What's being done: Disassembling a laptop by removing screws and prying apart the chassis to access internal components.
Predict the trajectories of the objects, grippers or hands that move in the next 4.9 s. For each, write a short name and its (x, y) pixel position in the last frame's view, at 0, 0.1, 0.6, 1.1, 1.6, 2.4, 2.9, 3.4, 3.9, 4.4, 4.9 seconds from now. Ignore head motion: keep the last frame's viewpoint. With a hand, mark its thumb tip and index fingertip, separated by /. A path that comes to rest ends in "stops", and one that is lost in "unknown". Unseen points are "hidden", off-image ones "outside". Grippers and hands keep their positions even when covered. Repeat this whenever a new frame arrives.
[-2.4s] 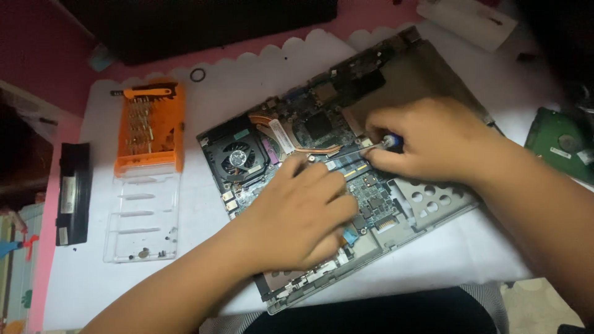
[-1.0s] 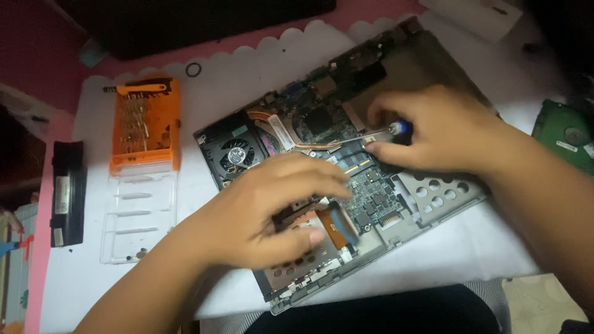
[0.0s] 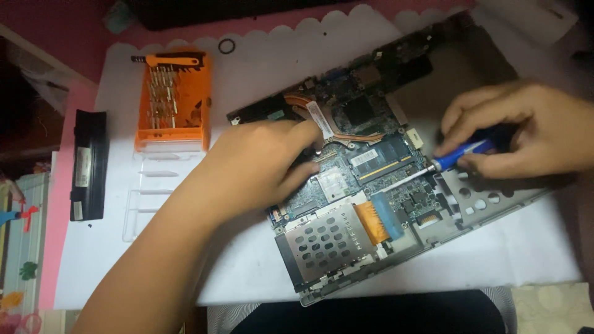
blue and grey screwdriver: (449, 161) (451, 145) (445, 131) (441, 196) (439, 158) (423, 158) (391, 202) (400, 175) (395, 169) (386, 170) (403, 164)
left hand: (312, 167)/(306, 148) (310, 164)/(303, 147) (308, 166)/(302, 149) (310, 165)/(303, 147) (313, 164)/(307, 147) (316, 160)/(307, 146) (380, 222)/(382, 200) (377, 195)/(395, 152) (384, 202)/(386, 166) (385, 209)/(367, 171) (377, 198)/(381, 184)
right hand: (465, 164)/(440, 152) (476, 156)/(445, 134) (511, 61)/(464, 60) (438, 173)/(507, 92) (453, 118)/(532, 78) (430, 146)/(527, 83) (426, 236)/(392, 194) (446, 218)/(440, 139) (405, 214)/(454, 114) (401, 186)/(435, 84) (415, 189)/(422, 102)

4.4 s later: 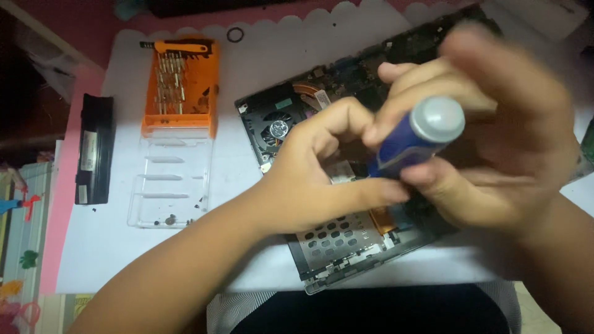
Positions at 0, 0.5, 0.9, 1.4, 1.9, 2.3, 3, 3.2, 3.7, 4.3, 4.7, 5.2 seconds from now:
blue and grey screwdriver: (402, 148) (420, 142) (392, 135) (423, 136) (415, 143) (418, 151) (420, 125) (443, 93) (478, 63) (469, 68) (448, 96) (409, 157)
left hand: (399, 189)/(381, 152) (391, 179)/(394, 166) (387, 188)/(390, 168) (391, 176)/(376, 171) (400, 190)/(380, 158) (395, 188)/(378, 171) (367, 160)/(383, 129) (346, 157)/(365, 141) (332, 168)/(327, 168) (159, 203)/(161, 171) (330, 120)/(331, 92) (359, 204)/(372, 184)
right hand: (416, 165)/(459, 54) (433, 165)/(444, 73) (393, 170)/(387, 90) (428, 173)/(391, 86) (394, 210)/(373, 111) (395, 203)/(382, 119) (394, 148)/(390, 100) (428, 101)/(430, 47) (518, 31)/outside (511, 31)/outside (444, 90)/(469, 57) (383, 207)/(489, 73)

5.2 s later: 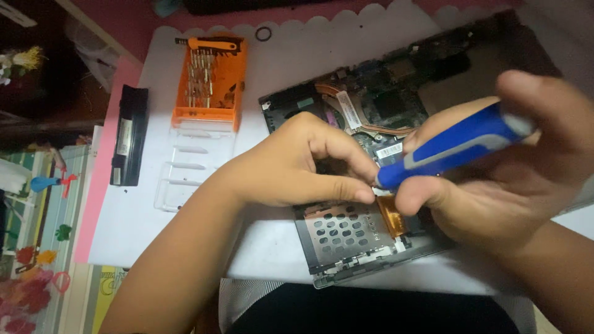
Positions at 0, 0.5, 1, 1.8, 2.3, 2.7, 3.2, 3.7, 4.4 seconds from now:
blue and grey screwdriver: (425, 160) (299, 146) (319, 140) (319, 189) (333, 161) (339, 165) (335, 172) (331, 147) (335, 142)
left hand: (372, 202)/(386, 184) (322, 198)/(327, 165) (318, 196)/(332, 183) (305, 217)/(297, 192) (332, 200)/(350, 138) (333, 196)/(342, 159) (334, 216)/(332, 158) (325, 187)/(332, 162) (335, 188)/(321, 175)
right hand: (396, 206)/(511, 80) (299, 165)/(275, 83) (311, 164)/(316, 68) (322, 218)/(297, 159) (343, 220)/(291, 130) (329, 231)/(282, 126) (335, 174)/(301, 67) (338, 188)/(297, 112) (331, 203)/(286, 83)

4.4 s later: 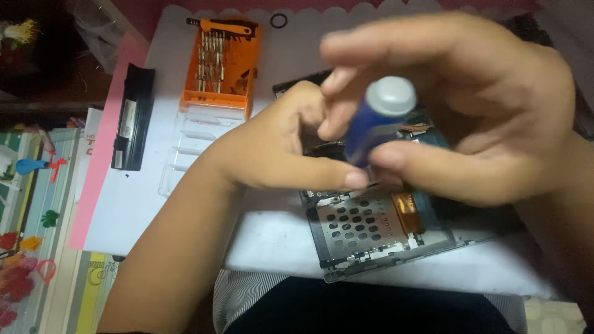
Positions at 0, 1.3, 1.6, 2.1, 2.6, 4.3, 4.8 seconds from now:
blue and grey screwdriver: (371, 133) (438, 27) (425, 37) (426, 35) (430, 82) (382, 273) (390, 275)
left hand: (363, 181)/(347, 168) (296, 116)/(306, 110) (192, 143)/(195, 136) (182, 171)/(183, 155) (330, 203)/(349, 186) (404, 310)/(381, 230) (409, 311)/(382, 273)
right hand: (367, 195)/(331, 67) outside outside outside outside unknown

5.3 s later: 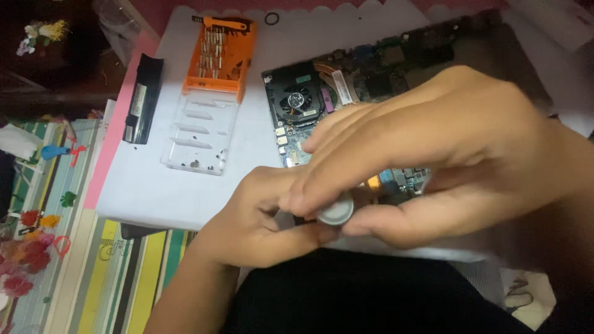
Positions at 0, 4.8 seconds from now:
left hand: (336, 235)/(335, 211) (329, 185)/(330, 171)

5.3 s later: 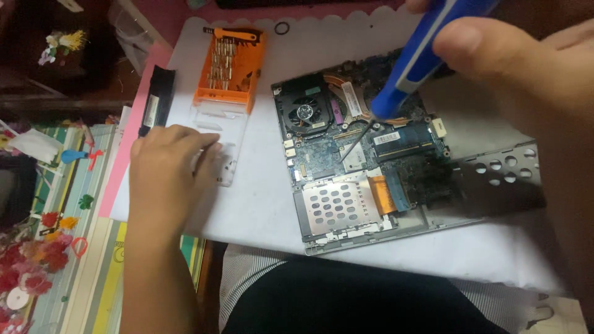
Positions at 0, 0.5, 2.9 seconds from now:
blue and grey screwdriver: hidden (419, 82) (436, 233)
left hand: (217, 150)/(214, 138) (281, 161)/(286, 144) (426, 239)/(403, 226)

